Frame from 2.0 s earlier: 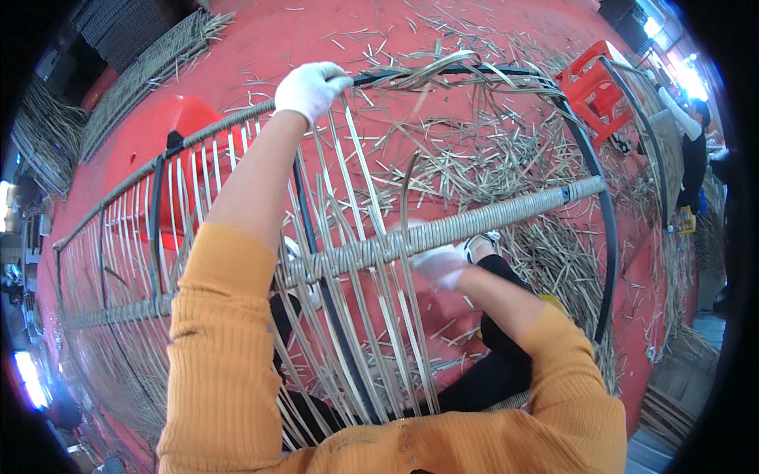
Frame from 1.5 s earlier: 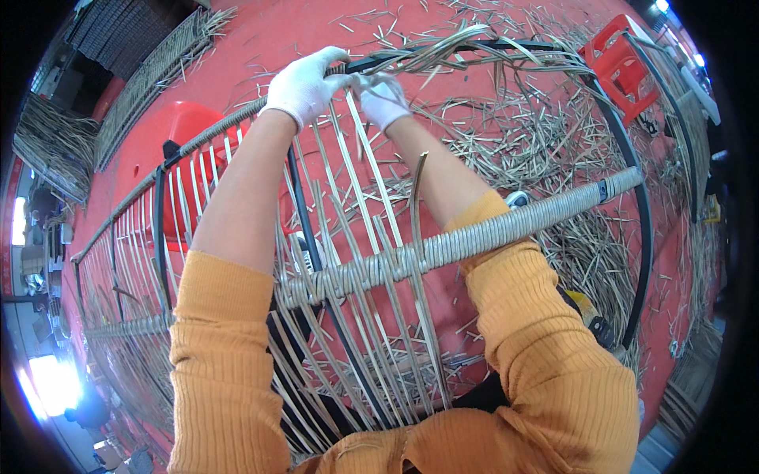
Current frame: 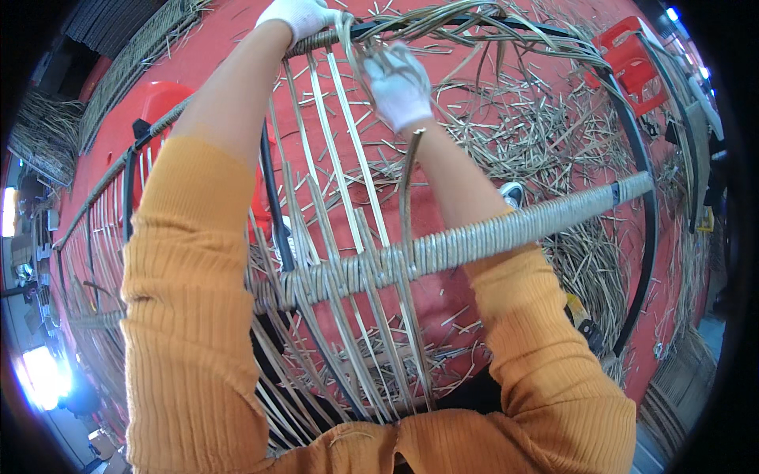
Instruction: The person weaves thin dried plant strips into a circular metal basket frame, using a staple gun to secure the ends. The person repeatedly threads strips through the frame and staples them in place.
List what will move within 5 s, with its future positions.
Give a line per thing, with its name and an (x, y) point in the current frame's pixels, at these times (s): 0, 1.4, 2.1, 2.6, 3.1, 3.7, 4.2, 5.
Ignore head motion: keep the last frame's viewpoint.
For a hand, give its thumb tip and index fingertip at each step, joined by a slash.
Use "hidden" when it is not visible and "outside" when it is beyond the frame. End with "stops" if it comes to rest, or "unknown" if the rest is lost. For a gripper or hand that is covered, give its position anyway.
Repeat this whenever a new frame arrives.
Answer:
metal basket frame with woven strips: (302, 287) (313, 291) (313, 279) (308, 270) (302, 264) (310, 254) (297, 259) (306, 249)
black pneumatic staple gun: (589, 337) (589, 337) (589, 337) (589, 337) (589, 337) (577, 337) (625, 368) (546, 331)
thin dried plant strip: (358, 77) (423, 323) (445, 349) (438, 343) (435, 341) (426, 354) (441, 337) (452, 325)
left hand: (343, 25)/(328, 28) (437, 242)/(442, 209) (407, 215)/(400, 199) (439, 234)/(422, 208) (429, 245)/(426, 228) (429, 232)/(408, 231) (433, 204)/(419, 192) (437, 198)/(428, 186)
right hand: (364, 75)/(363, 68) (447, 420)/(438, 419) (449, 205)/(428, 210) (415, 135)/(403, 158) (432, 237)/(439, 218) (588, 333)/(594, 330) (630, 349)/(628, 352) (551, 341)/(561, 353)

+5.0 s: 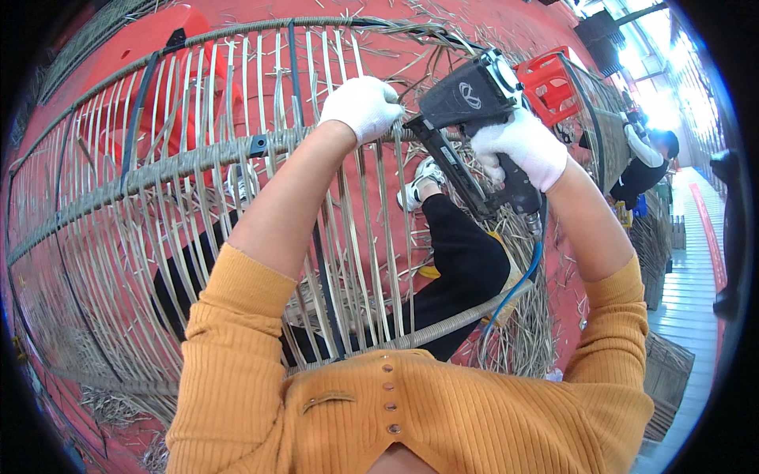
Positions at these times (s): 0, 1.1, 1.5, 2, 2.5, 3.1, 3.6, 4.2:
metal basket frame with woven strips: (302, 140) (293, 141) (294, 140) (273, 165) (271, 177) (265, 190) (267, 181) (255, 183)
black pneumatic staple gun: (474, 124) (549, 297) (511, 268) stops
thin dried plant strip: (404, 213) (377, 231) (381, 178) stops
long dried binding strip: hidden hidden hidden (371, 26) (396, 61) (357, 34) stops
left hand: (400, 110)/(391, 110) (373, 116)/(368, 108) (344, 82)/(346, 78) (342, 32)/(341, 22) (350, 15)/(343, 21) (341, 23)/(324, 24) (357, 13)/(348, 21) (348, 12)/(331, 13)
right hand: (480, 150)/(488, 155) (543, 294)/(546, 289) (544, 271)/(544, 267) (393, 48)/(381, 31) (437, 173)/(437, 170) (342, 27)/(340, 30) (353, 35)/(355, 28) (344, 30)/(345, 30)

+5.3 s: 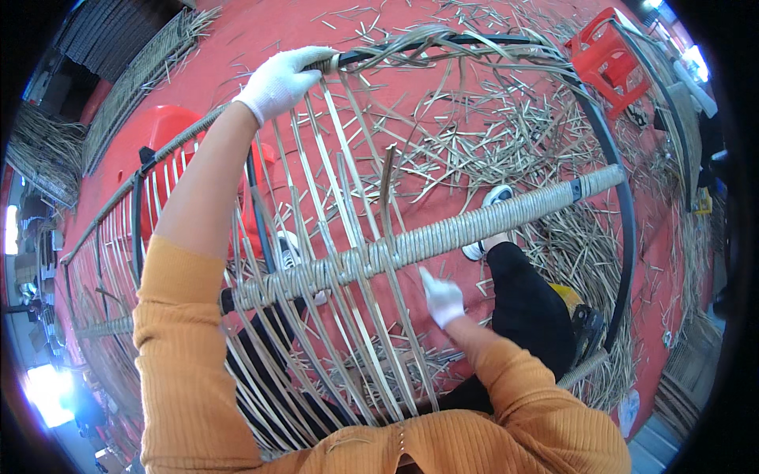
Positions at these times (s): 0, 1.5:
thin dried plant strip: (385, 184) (402, 134)
right hand: (424, 284)/(419, 272) (341, 75)/(337, 72)

